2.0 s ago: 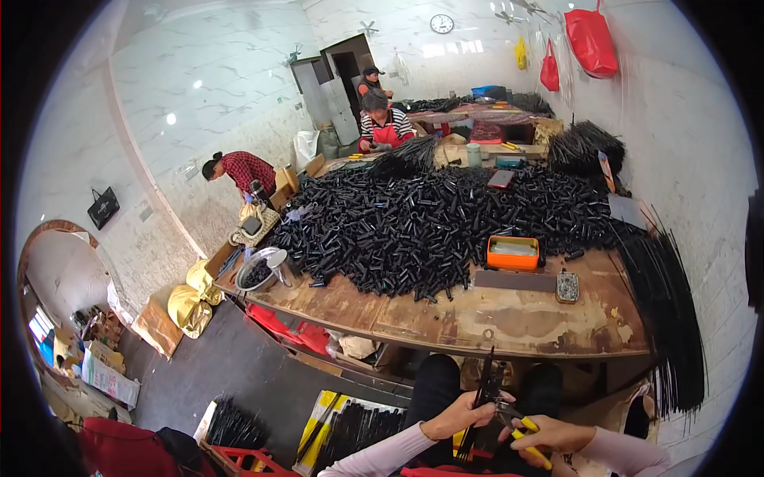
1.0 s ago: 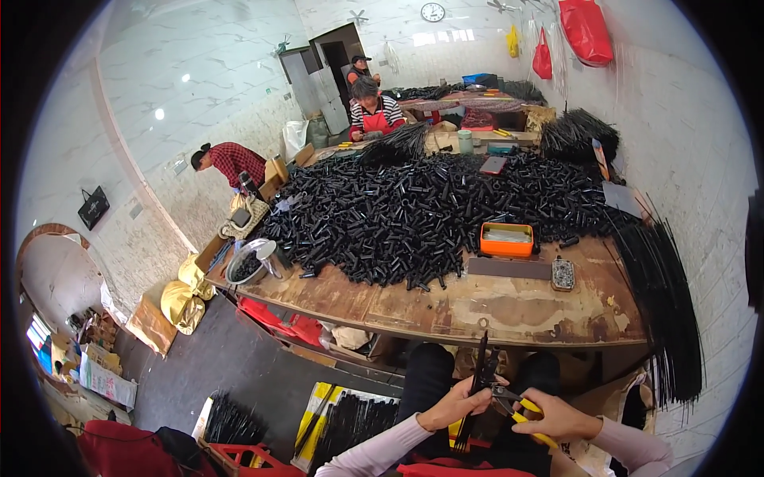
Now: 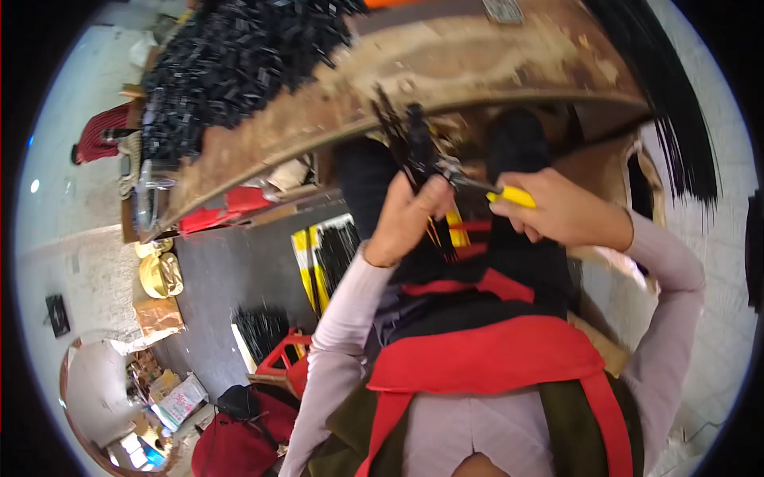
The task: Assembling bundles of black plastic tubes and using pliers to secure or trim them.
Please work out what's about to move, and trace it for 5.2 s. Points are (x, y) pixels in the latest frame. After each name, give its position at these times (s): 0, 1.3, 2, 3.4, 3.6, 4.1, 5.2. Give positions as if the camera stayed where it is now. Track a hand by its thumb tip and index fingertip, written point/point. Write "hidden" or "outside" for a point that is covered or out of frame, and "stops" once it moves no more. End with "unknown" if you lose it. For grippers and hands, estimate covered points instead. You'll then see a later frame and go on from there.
bundle of thin black umbrella ribs: (415, 173) (424, 191) (425, 189) (434, 194) (427, 191) (422, 182) (416, 205)
yellow-handled pliers: (492, 188) (501, 203) (503, 173) (507, 199) (501, 193) (502, 195) (491, 224)
left hand: (447, 177)/(448, 184) (452, 191)/(453, 193) (451, 191)/(448, 194) (460, 187)/(460, 165) (455, 183)/(457, 160) (454, 197)/(458, 171) (448, 222)/(443, 206)
right hand: (498, 208)/(511, 213) (500, 227)/(496, 217) (524, 178)/(491, 141) (528, 221)/(511, 189) (509, 218)/(506, 171) (515, 224)/(504, 173) (491, 235)/(485, 249)

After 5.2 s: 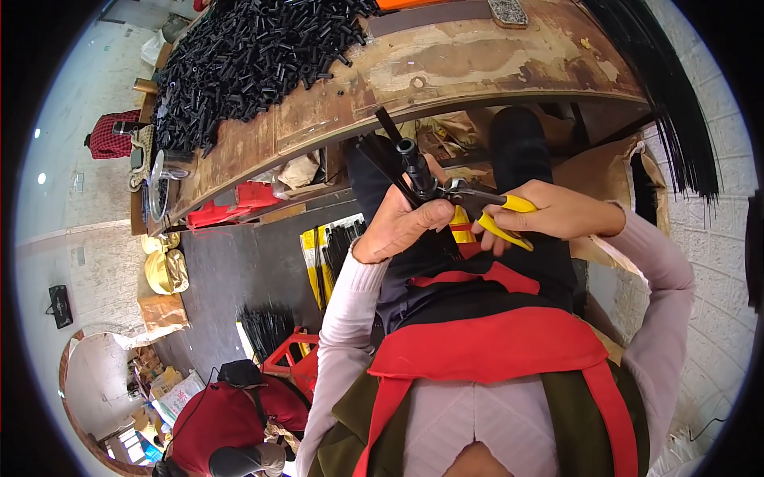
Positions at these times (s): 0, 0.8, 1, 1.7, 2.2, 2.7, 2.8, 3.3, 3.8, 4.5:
bundle of thin black umbrella ribs: (415, 191) (424, 200) (418, 166) (429, 151) (411, 199) (397, 188) (413, 193) (412, 193) (420, 178) (422, 178)
yellow-handled pliers: (492, 209) (510, 205) (545, 91) (469, 40) (498, 36) (484, 135) (492, 146) (487, 138) (495, 134) (487, 136)
left hand: (447, 205)/(442, 191) (454, 205)/(452, 184) (422, 147)/(433, 147) (443, 154)/(448, 157) (416, 173)/(428, 175) (381, 189)/(430, 147) (396, 192)/(448, 156) (395, 179)/(440, 153) (414, 147)/(446, 135) (411, 171)/(452, 137)
right hand: (492, 218)/(487, 234) (510, 227)/(521, 229) (539, 115)/(545, 110) (489, 42)/(484, 37) (483, 59)/(485, 57) (451, 175)/(451, 164) (459, 181)/(455, 171) (454, 171)/(456, 164) (468, 154)/(466, 147) (457, 167)/(452, 166)

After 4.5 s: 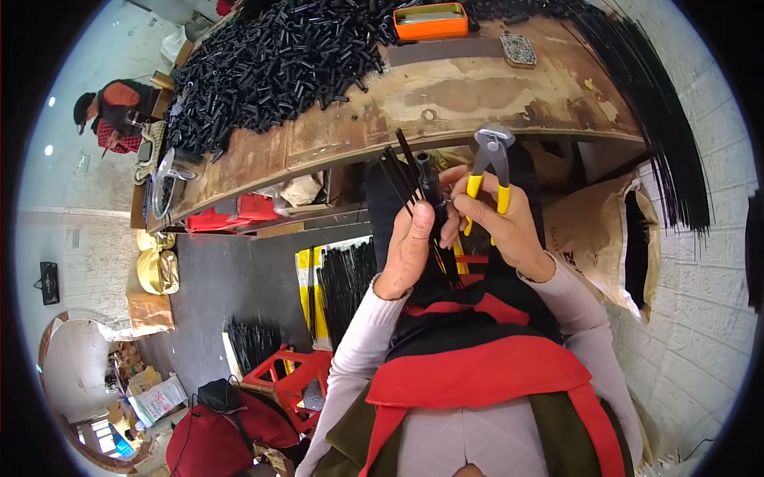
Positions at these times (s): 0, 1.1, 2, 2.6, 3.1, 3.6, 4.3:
bundle of thin black umbrella ribs: (426, 212) (425, 215) (415, 212) (421, 225) (416, 229) (430, 191) (535, 216)
yellow-handled pliers: (489, 176) (497, 188) (479, 184) (492, 250) (495, 248) (489, 182) (509, 105)
left hand: (419, 206)/(457, 175) (430, 207)/(456, 181) (399, 196)/(451, 173) (415, 220)/(459, 219) (412, 224)/(457, 222) (426, 161)/(456, 167) (344, 184)/(369, 173)
right hand: (460, 204)/(455, 202) (457, 207)/(455, 204) (449, 200)/(453, 183) (495, 261)/(483, 248) (496, 260)/(506, 267) (493, 196)/(498, 179) (592, 253)/(601, 204)

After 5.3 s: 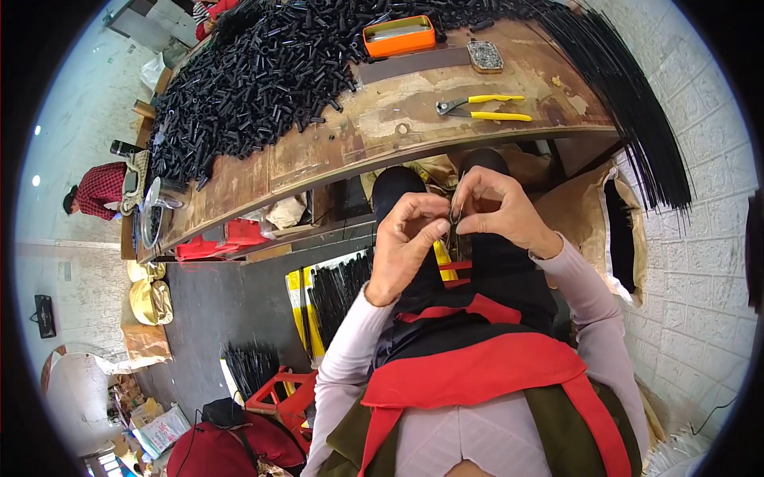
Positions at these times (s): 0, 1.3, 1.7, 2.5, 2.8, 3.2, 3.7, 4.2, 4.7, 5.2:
bundle of thin black umbrella ribs: (454, 236) (451, 242) (463, 248) (442, 165) (436, 164) (438, 216) (450, 212) (448, 225) (448, 230) (473, 214)
short black plastic tube cap: hidden hidden hidden hidden hidden hidden (462, 148) (465, 157) (460, 163) (491, 165)
left hand: (443, 223)/(441, 203) (449, 235)/(440, 222) (467, 250)/(462, 232) (440, 145)/(445, 140) (435, 148)/(440, 142) (441, 186)/(441, 172) (466, 186)/(469, 158) (466, 196)/(471, 175) (462, 194)/(463, 173) (483, 194)/(479, 176)
right hand: (458, 228)/(459, 203) (469, 227)/(470, 215) (479, 237)/(484, 223) (467, 19)/(470, 18) (458, 24)/(462, 22) (458, 20)/(457, 19) (473, 145)/(455, 140) (469, 151)/(463, 149) (469, 156)/(463, 152) (500, 182)/(508, 163)

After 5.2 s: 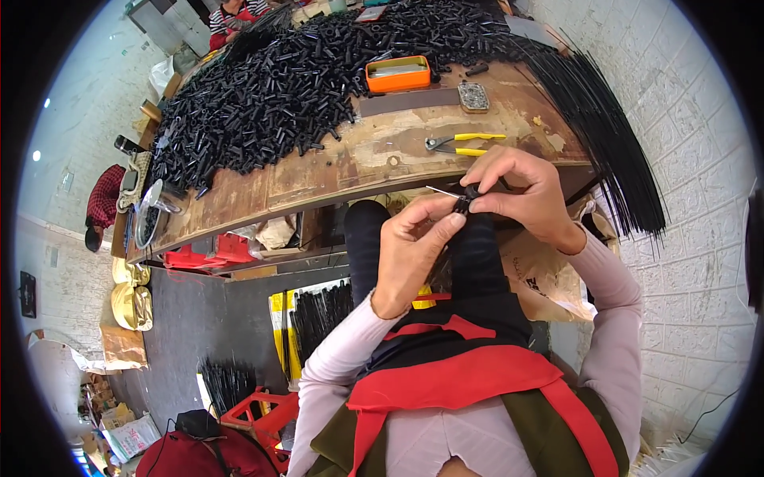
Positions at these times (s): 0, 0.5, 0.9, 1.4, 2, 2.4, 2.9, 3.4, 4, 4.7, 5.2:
bundle of thin black umbrella ribs: (451, 238) (483, 254) (472, 251) (436, 244) (388, 235) (388, 222) (395, 222) (401, 208) (398, 240) (395, 272) (395, 268)
yellow-handled pliers: (461, 144) (461, 144) (461, 144) (461, 144) (461, 144) (461, 144) (461, 144) (460, 147) (456, 207) (454, 233) (442, 239)
short black plastic tube cap: (468, 196) (507, 221) (497, 217) (443, 197) (349, 173) (358, 166) (366, 162) (388, 160) (388, 205) (384, 236) (379, 231)
left hand: (460, 221)/(458, 206) (497, 227)/(499, 224) (478, 220)/(481, 216) (443, 216)/(433, 202) (366, 190)/(349, 162) (360, 177)/(360, 154) (376, 168)/(377, 148) (391, 160)/(401, 161) (417, 203)/(412, 199) (414, 243)/(414, 211) (407, 240)/(405, 201)
right hand: (475, 211)/(482, 194) (515, 233)/(517, 212) (503, 233)/(505, 205) (445, 207)/(444, 179) (382, 240)/(382, 237) (385, 221)/(382, 220) (391, 214)/(391, 209) (471, 166)/(471, 138) (463, 217)/(450, 203) (474, 235)/(446, 202) (463, 240)/(438, 214)

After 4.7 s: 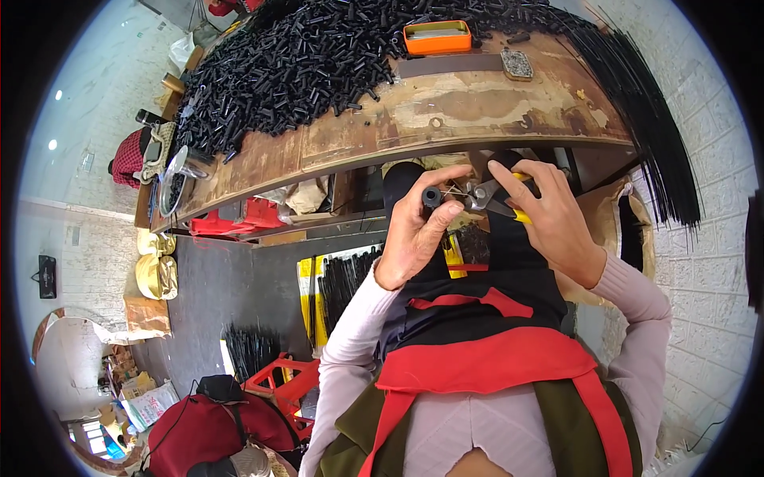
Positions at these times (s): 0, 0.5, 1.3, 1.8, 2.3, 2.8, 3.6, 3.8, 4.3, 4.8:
bundle of thin black umbrella ribs: (442, 236) (442, 232) (437, 240) (445, 220) (446, 210) (453, 209) (440, 206) (442, 213) (445, 214) (456, 209)
yellow-handled pliers: (504, 199) (491, 204) (505, 215) (497, 201) (502, 197) (510, 205) (483, 196) (484, 195) (494, 204) (509, 196)
short black plastic tube cap: (431, 197) (426, 191) (434, 219) (436, 191) (439, 177) (451, 176) (432, 169) (435, 172) (444, 180) (455, 174)
left hand: (463, 205)/(462, 173) (457, 202)/(453, 162) (469, 238)/(467, 186) (464, 202)/(472, 176) (463, 185)/(477, 170) (469, 180)/(488, 167) (413, 139)/(451, 178) (409, 140)/(442, 182) (424, 147)/(453, 188) (440, 144)/(457, 186)
right hand: (522, 203)/(497, 165) (510, 207)/(487, 178) (522, 205)/(498, 169) (520, 228)/(505, 180) (525, 232)/(504, 190) (530, 246)/(514, 225) (488, 213)/(489, 223) (488, 209)/(490, 223) (498, 211)/(510, 252) (501, 208)/(516, 240)

